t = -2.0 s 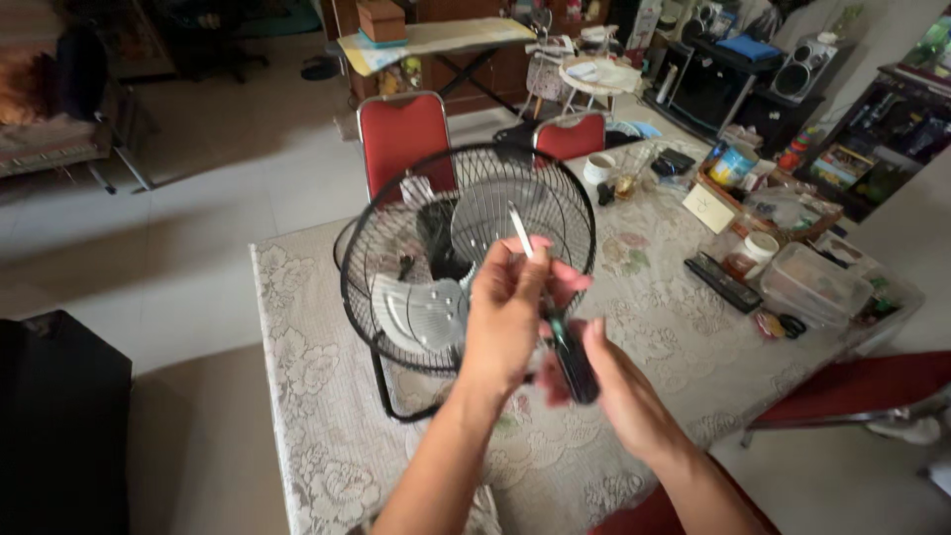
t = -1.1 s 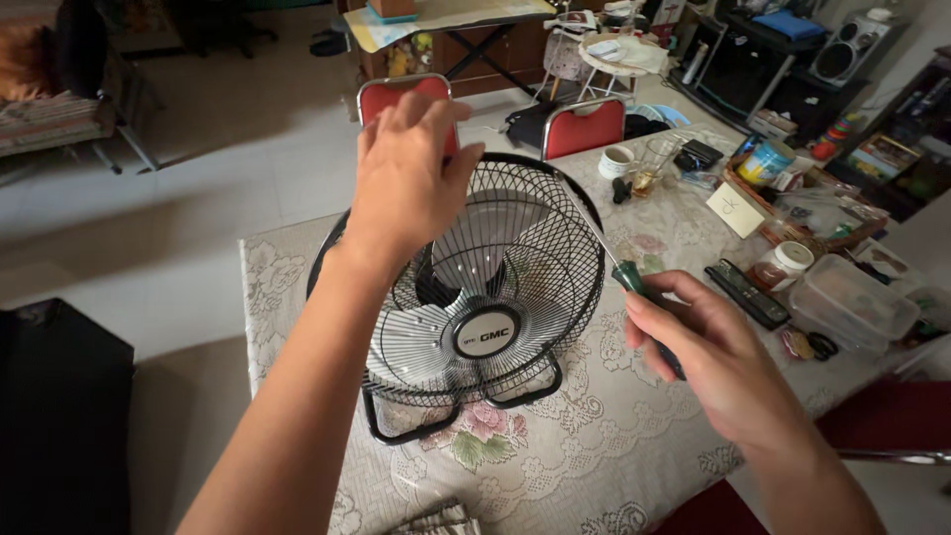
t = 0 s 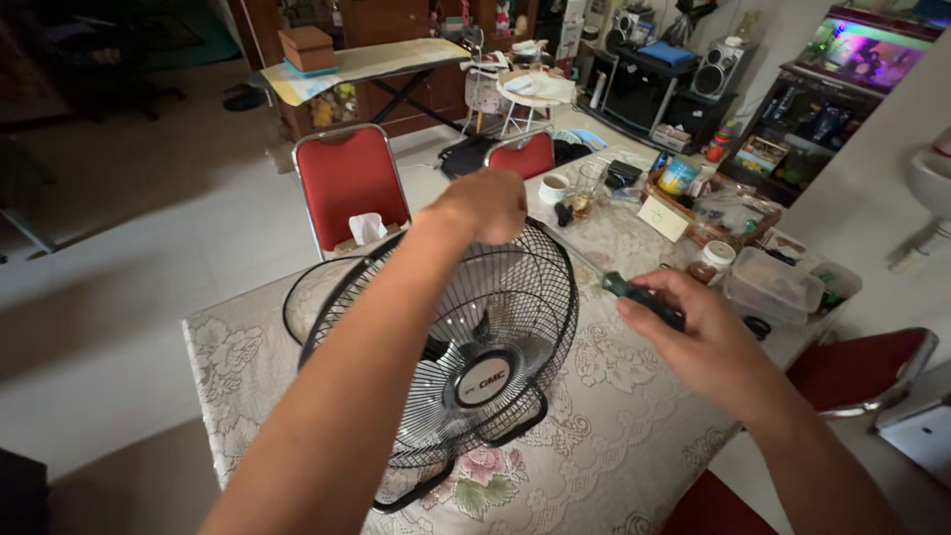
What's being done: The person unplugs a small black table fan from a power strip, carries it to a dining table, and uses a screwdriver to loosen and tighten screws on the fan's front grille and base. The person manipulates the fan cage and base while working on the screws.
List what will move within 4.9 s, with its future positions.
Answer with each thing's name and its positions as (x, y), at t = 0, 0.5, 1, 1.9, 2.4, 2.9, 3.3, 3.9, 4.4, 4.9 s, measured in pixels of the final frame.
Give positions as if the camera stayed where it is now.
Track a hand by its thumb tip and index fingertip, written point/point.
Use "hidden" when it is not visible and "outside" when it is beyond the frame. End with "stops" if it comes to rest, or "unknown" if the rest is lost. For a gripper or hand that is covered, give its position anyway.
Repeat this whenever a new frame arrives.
black table fan: (443, 345) (443, 339) (442, 340) (439, 337) (438, 337) (439, 324) (437, 321) (436, 337) (464, 344) (465, 355)
green-handled screwdriver: (617, 284) (612, 277) (612, 280) (618, 270) (616, 266) (608, 262) (622, 261) (613, 266) (621, 268) (624, 272)
left hand: (509, 220)/(517, 215) (515, 218)/(519, 211) (517, 219)/(520, 212) (520, 218)/(522, 212) (523, 219)/(522, 214) (522, 214)/(512, 213) (523, 216)/(515, 213) (515, 219)/(514, 216) (512, 227)/(512, 225) (519, 235)/(522, 238)
right hand: (620, 308)/(627, 297) (615, 299)/(624, 293) (615, 303)/(622, 299) (639, 268)/(616, 289) (630, 265)/(615, 297) (607, 277)/(617, 285) (635, 258)/(608, 282) (623, 276)/(618, 279) (644, 267)/(610, 288) (632, 298)/(627, 263)

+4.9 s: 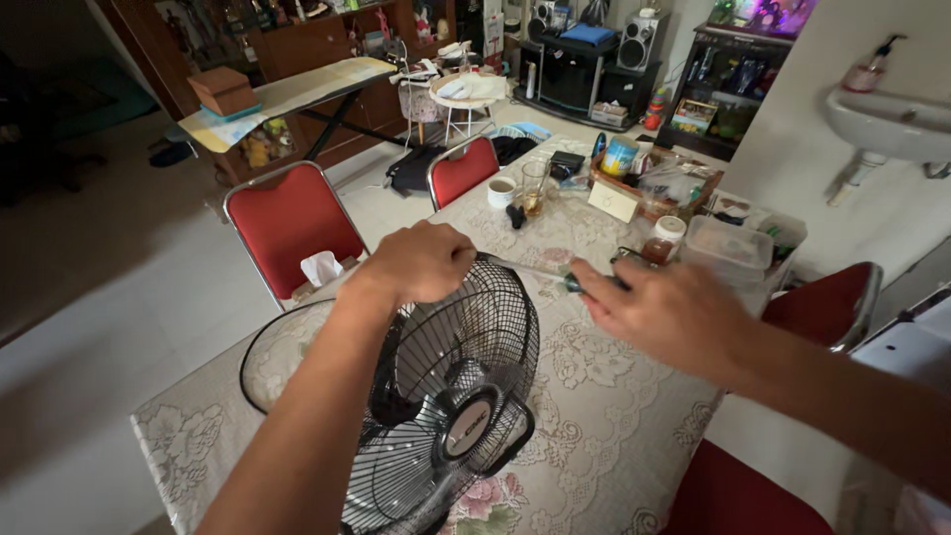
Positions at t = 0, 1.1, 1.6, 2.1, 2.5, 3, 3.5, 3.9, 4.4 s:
black table fan: (431, 398) (427, 399) (427, 396) (428, 393) (426, 398) (407, 397) (399, 402) (398, 405) (391, 404)
green-handled screwdriver: (574, 281) (579, 293) (575, 288) (575, 283) (576, 284) (565, 311) (455, 390) (423, 416) (414, 405)
left hand: (461, 261)/(467, 262) (466, 259)/(468, 249) (461, 256)/(463, 247) (460, 257)/(462, 247) (458, 259)/(460, 250) (411, 268)/(404, 245) (306, 340)/(320, 311) (304, 340)/(309, 312) (294, 327)/(302, 310)
right hand: (587, 307)/(575, 271) (579, 317)/(586, 290) (581, 320)/(593, 292) (574, 304)/(594, 288) (568, 308)/(591, 276) (565, 335)/(575, 320) (465, 428)/(456, 382) (422, 453)/(421, 400) (423, 443)/(426, 392)

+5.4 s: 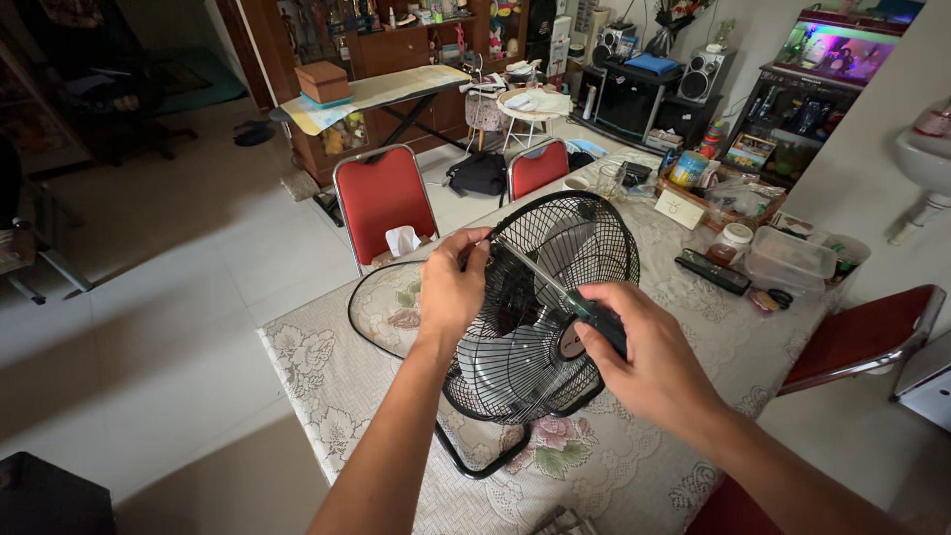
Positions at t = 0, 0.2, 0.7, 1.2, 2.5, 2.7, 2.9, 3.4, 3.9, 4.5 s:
green-handled screwdriver: (574, 300) (575, 299) (573, 305) (576, 276) (586, 267) (571, 269) (575, 263) (586, 257) (580, 263) (586, 245)
left hand: (483, 244)/(486, 233) (483, 245)/(486, 233) (483, 246)/(486, 236) (480, 242)/(481, 230) (482, 249)/(484, 228) (483, 249)/(486, 230) (483, 251)/(486, 229) (519, 301)/(490, 221) (515, 305)/(492, 227) (521, 295)/(495, 223)
right hand: (578, 325)/(584, 291) (579, 330)/(583, 294) (575, 332)/(578, 298) (594, 286)/(583, 283) (581, 280)/(586, 277) (604, 292)/(591, 254) (584, 284)/(592, 262) (586, 242)/(582, 284) (589, 281)/(601, 267) (599, 255)/(593, 286)

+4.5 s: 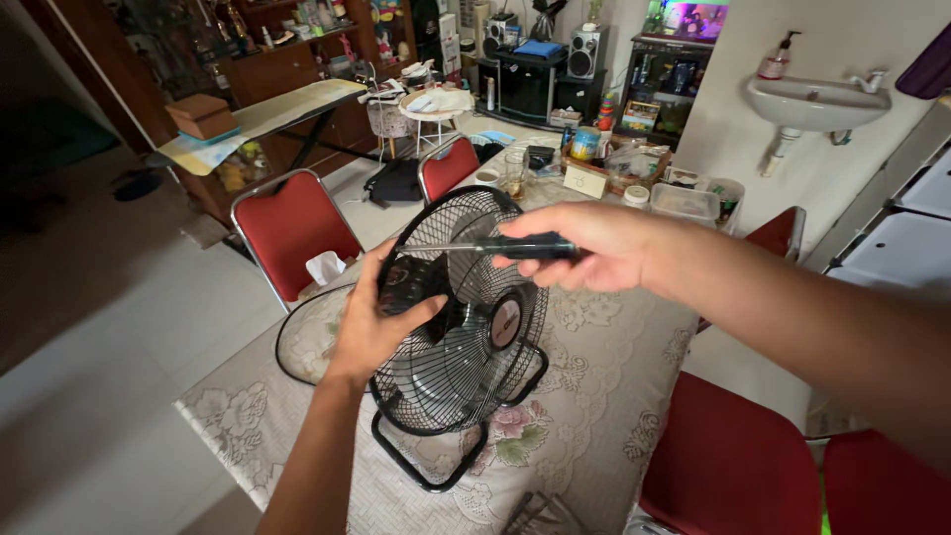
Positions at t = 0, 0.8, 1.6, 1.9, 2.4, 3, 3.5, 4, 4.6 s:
green-handled screwdriver: (487, 247) (483, 263) (494, 271) (474, 268) (525, 331) (509, 467) (492, 492) (484, 494) (479, 469)
left hand: (441, 306)/(402, 243) (440, 306)/(401, 242) (441, 307)/(403, 245) (438, 308)/(402, 245) (418, 300)/(376, 253) (379, 408)/(360, 371) (390, 425)/(382, 407) stops
right hand: (500, 253)/(504, 282) (492, 257)/(511, 283) (494, 283)/(498, 278) (514, 303)/(490, 271) (538, 358)/(545, 330) (511, 500)/(517, 464) (497, 520)/(503, 484) (491, 522)/(496, 489) (492, 510)/(491, 489)

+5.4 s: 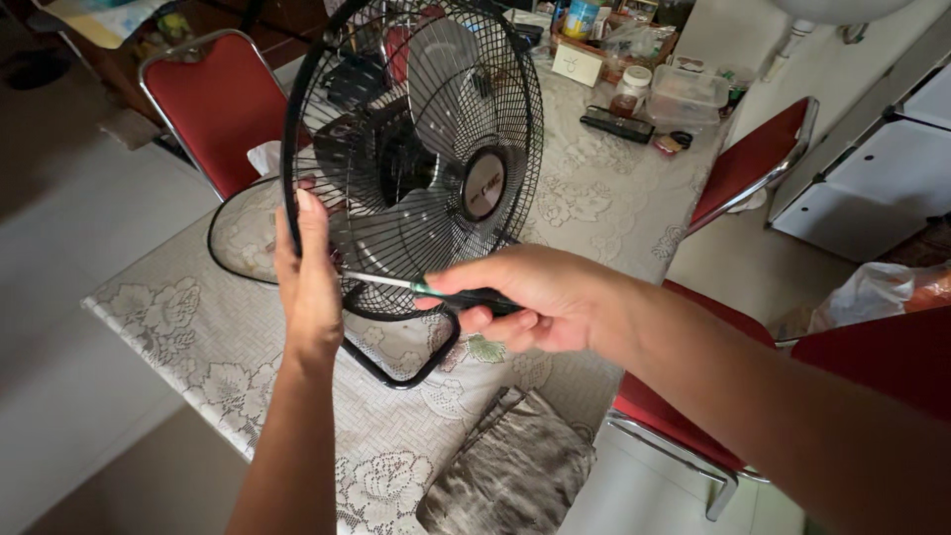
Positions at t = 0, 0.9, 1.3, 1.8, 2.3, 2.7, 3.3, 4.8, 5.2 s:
green-handled screwdriver: (423, 288) (397, 292) (409, 297) (393, 278) (396, 288) (385, 289) stops
left hand: (302, 201)/(321, 191) (292, 199)/(316, 209) (264, 214)/(314, 194) (240, 205)/(304, 201) (245, 244)/(297, 214) (289, 287)/(287, 268) (303, 278)/(296, 267) (302, 279)/(295, 276) (310, 276)/(297, 273)
right hand: (434, 282)/(422, 313) (428, 316)/(422, 290) (414, 308)/(466, 316) (398, 297)/(418, 298) (404, 318)/(431, 281) (383, 286)/(406, 316) (381, 324)/(404, 291) (399, 305)/(394, 300) (438, 309)/(399, 276)

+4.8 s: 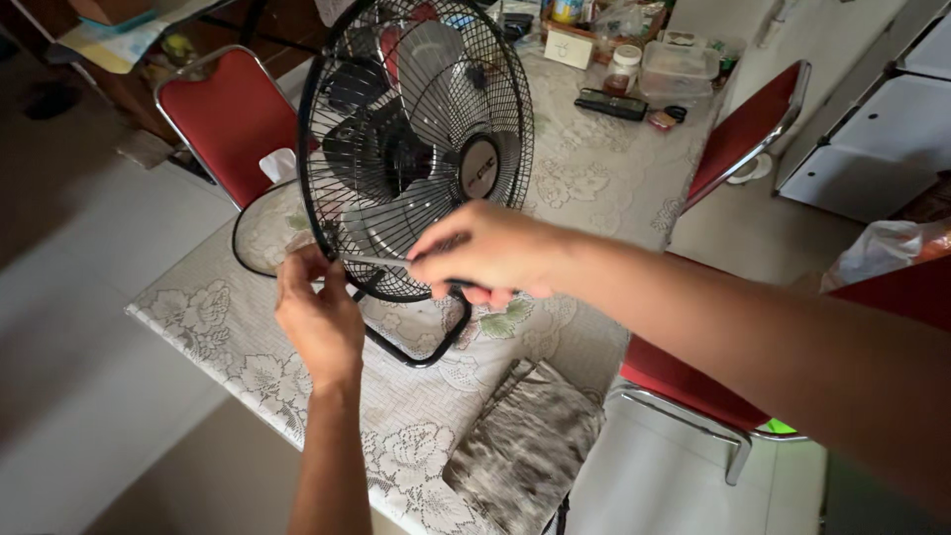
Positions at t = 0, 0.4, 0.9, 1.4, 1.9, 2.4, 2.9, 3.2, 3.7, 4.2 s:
black table fan: (416, 156) (425, 160) (428, 160) (419, 157) (407, 157) (399, 162) (397, 166) stops
green-handled screwdriver: (416, 266) (414, 270) (400, 274) (466, 280) (529, 334) (504, 344) (501, 338) (498, 338) (499, 341) (492, 329)
left hand: (335, 264)/(329, 262) (341, 261)/(331, 258) (343, 266)/(336, 262) (340, 268)/(321, 255) (409, 309)/(411, 309) (428, 304)/(429, 306) stops
right hand: (424, 277)/(419, 275) (458, 282)/(422, 255) (440, 285)/(415, 267) (470, 298)/(463, 277) (532, 356)/(521, 337) (503, 355)/(501, 351) (499, 349)/(501, 339) (497, 351)/(496, 339) (496, 350)/(496, 345) (503, 337)/(492, 342)

